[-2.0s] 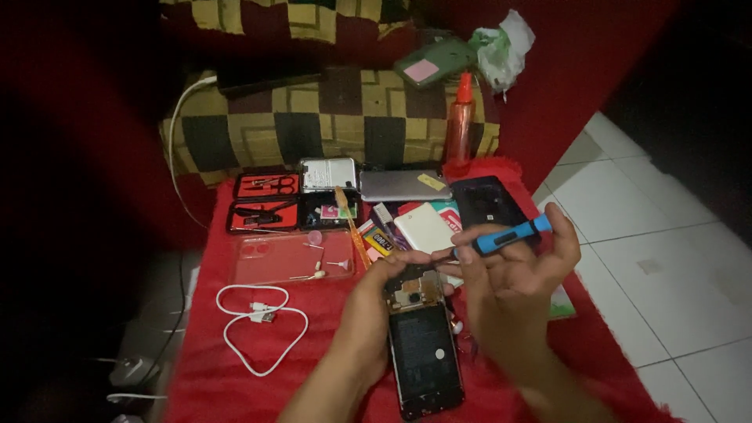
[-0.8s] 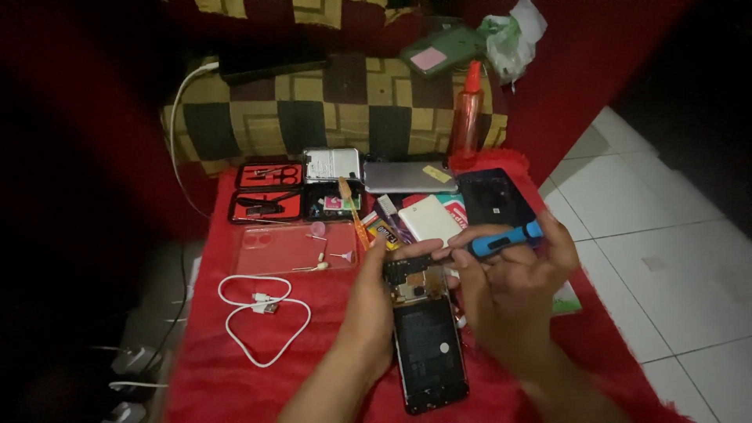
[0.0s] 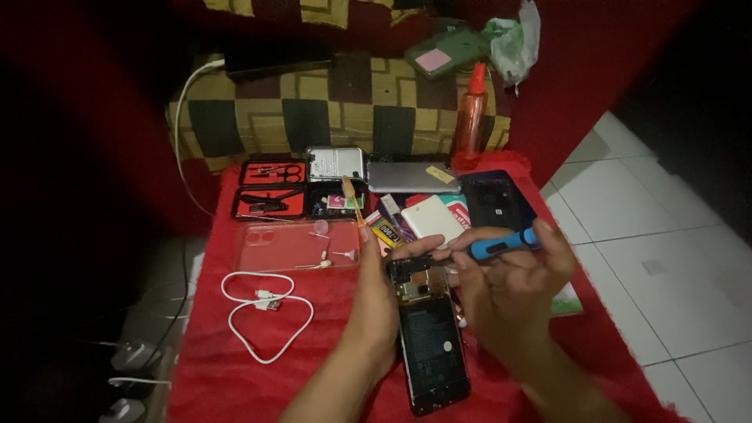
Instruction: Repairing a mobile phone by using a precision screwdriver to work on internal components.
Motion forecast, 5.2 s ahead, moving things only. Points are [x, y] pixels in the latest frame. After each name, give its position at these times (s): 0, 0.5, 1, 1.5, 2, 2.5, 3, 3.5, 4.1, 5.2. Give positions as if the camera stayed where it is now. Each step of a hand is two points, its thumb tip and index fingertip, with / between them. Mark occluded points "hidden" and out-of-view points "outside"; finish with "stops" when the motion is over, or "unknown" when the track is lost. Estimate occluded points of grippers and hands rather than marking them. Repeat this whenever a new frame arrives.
blue precision screwdriver: [491, 247] [488, 256] [477, 258] [463, 248] [451, 257] [450, 255] [456, 247] [453, 244] [594, 203] [549, 215]
left hand: [354, 228]/[442, 239] [353, 233]/[443, 240] [353, 234]/[438, 235] [351, 231]/[430, 232] [356, 230]/[441, 232] [359, 226]/[432, 232] [359, 228]/[430, 237] [367, 228]/[439, 235] [439, 268]/[438, 240] [409, 235]/[437, 244]
right hand: [461, 253]/[487, 224] [494, 278]/[506, 255] [475, 260]/[506, 275] [469, 262]/[472, 250] [460, 244]/[514, 259] [452, 247]/[496, 259] [463, 271]/[459, 237] [448, 258]/[464, 248] [620, 189]/[609, 183] [543, 220]/[573, 178]

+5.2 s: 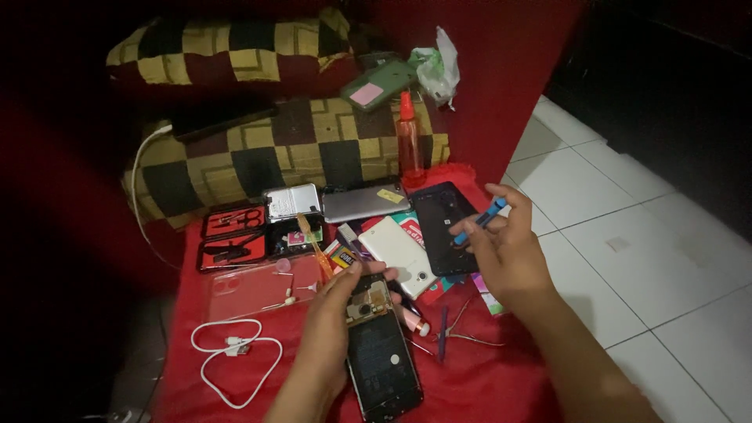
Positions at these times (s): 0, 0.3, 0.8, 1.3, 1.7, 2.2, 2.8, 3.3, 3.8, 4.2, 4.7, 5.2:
blue precision screwdriver: [477, 223] [480, 224] [456, 232] [448, 235] [448, 238] [451, 237] [446, 238] [450, 239] [444, 257] [439, 263] [435, 264] [431, 268]
left hand: [353, 265]/[384, 268] [356, 276]/[382, 273] [378, 276]/[402, 273] [387, 284]/[400, 282] [387, 283]/[397, 284] [389, 280]/[400, 282] [388, 281]/[401, 282] [342, 263]/[398, 272] [316, 270]/[381, 252] [364, 293]/[380, 258] [370, 285]/[381, 257] [372, 289]/[384, 258]
right hand: [473, 229]/[491, 187] [475, 228]/[495, 188] [456, 233]/[483, 190] [447, 234]/[470, 194] [444, 237]/[471, 193] [447, 240]/[476, 197] [429, 254]/[468, 193] [429, 259]/[476, 191] [425, 267]/[477, 235] [420, 268]/[470, 243] [412, 271]/[462, 247] [408, 279]/[460, 250]

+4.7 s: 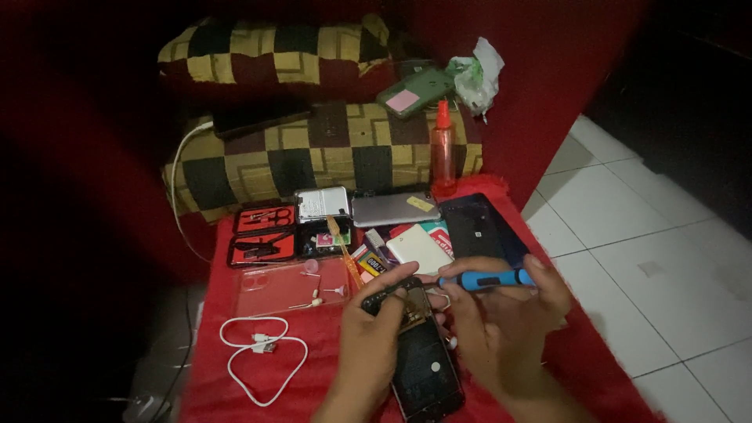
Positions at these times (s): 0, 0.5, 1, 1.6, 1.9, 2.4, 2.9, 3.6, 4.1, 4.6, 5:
blue precision screwdriver: [479, 280] [475, 283] [452, 289] [454, 292] [456, 289] [437, 294] [429, 292] [554, 214] [520, 231] [509, 240] [514, 239]
opened black phone with exposed internals: [418, 351] [419, 352] [418, 351] [417, 350] [417, 351] [415, 354] [413, 354] [409, 352] [405, 355] stops
left hand: [404, 294]/[415, 266] [405, 298]/[418, 267] [404, 296]/[414, 267] [412, 303]/[410, 267] [410, 307]/[413, 271] [410, 305]/[415, 272] [408, 311]/[413, 274] [415, 291]/[410, 274] [405, 291]/[406, 277] stops
right hand: [451, 284]/[514, 265] [447, 292]/[510, 267] [454, 302]/[486, 274] [460, 316]/[497, 317] [474, 321]/[469, 288] [456, 302]/[497, 317] [439, 301]/[482, 314] [554, 226]/[544, 235] [504, 255]/[538, 200] [496, 261]/[528, 209] [498, 259]/[536, 207]

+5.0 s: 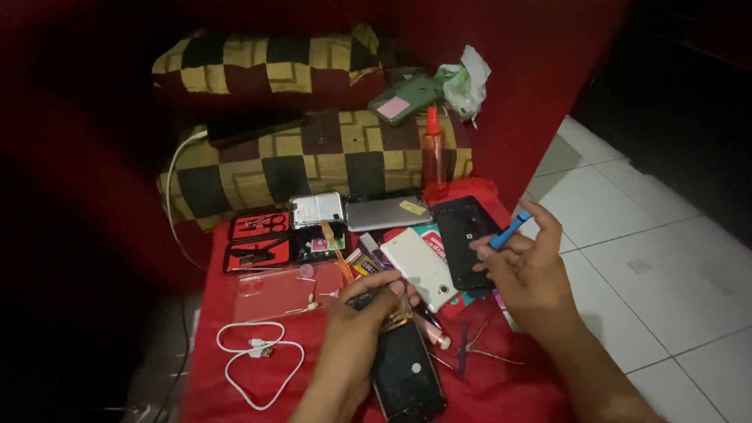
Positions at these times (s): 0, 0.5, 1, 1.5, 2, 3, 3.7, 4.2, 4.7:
blue precision screwdriver: [502, 237] [494, 242] [476, 251] [477, 248] [476, 249] [476, 251] [474, 251] [471, 250] [477, 250]
opened black phone with exposed internals: [399, 354] [419, 369] [416, 375] [418, 368] stops
left hand: [396, 290]/[400, 278] [404, 390]/[413, 374] [409, 377]/[420, 370] [409, 290]/[424, 289] [408, 290]/[421, 291] [406, 286]/[422, 289] [410, 289]/[424, 293] [411, 292]/[424, 288] [376, 272]/[424, 278]
right hand: [488, 257]/[522, 206] [471, 257]/[513, 207] [462, 258]/[504, 205] [461, 264]/[506, 211] [459, 267]/[507, 214] [458, 266]/[507, 216] [453, 269]/[503, 215] [455, 270]/[504, 211] [460, 271]/[512, 212]

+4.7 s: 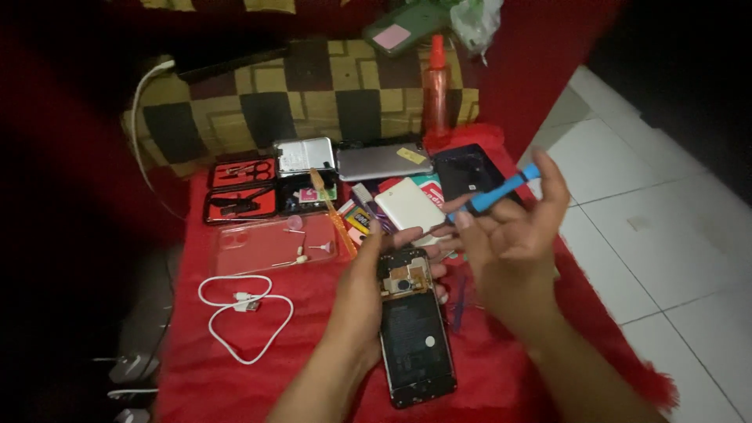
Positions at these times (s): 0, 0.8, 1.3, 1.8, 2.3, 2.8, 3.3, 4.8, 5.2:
blue precision screwdriver: [485, 200] [463, 228] [459, 231] [456, 232] [496, 231] [481, 242] [465, 242] [454, 244] [450, 240]
opened black phone with exposed internals: [415, 325] [397, 311] stops
left hand: [368, 223]/[421, 231] [309, 225]/[391, 214] [310, 225]/[396, 215] [312, 223]/[400, 220] [324, 222]/[394, 215] [326, 222]/[396, 216] [324, 221]/[392, 215] [323, 225]/[399, 218] [328, 228]/[399, 218]
right hand: [463, 224]/[532, 155] [446, 240]/[505, 209] [441, 243]/[501, 218] [440, 243]/[494, 220] [475, 238]/[555, 209] [464, 250]/[544, 238] [455, 250]/[522, 240] [436, 253]/[445, 246] [441, 251]/[498, 239]

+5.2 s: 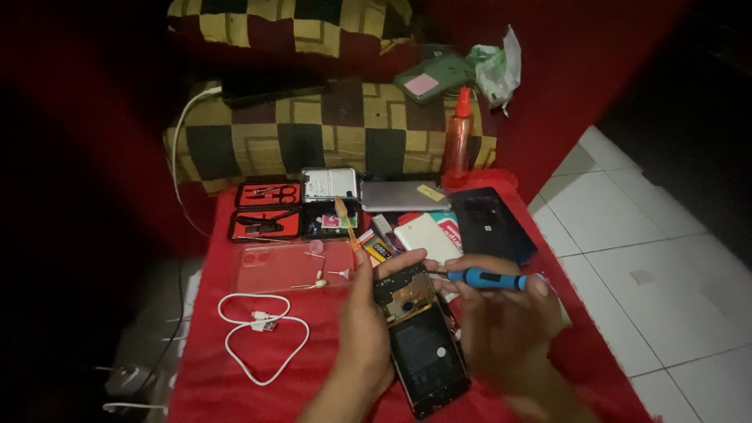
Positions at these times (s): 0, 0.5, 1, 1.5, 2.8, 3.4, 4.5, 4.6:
blue precision screwdriver: [479, 277] [461, 279] [460, 276] [451, 281] [463, 284] [461, 283] [461, 279] [454, 279]
opened black phone with exposed internals: [421, 338] [420, 339] [423, 341] [424, 347] stops
left hand: [358, 255]/[423, 252] [357, 256]/[418, 249] [417, 280]/[418, 258] [417, 282]/[421, 264] [420, 291]/[423, 272] [420, 293]/[424, 275] [427, 295]/[425, 265] [424, 299]/[427, 268]
right hand: [467, 287]/[529, 280] [456, 294]/[499, 278] [479, 293]/[472, 263] [458, 289]/[502, 304] [473, 303]/[489, 288] [479, 315]/[482, 277] [474, 303]/[469, 264] [483, 318]/[474, 286]

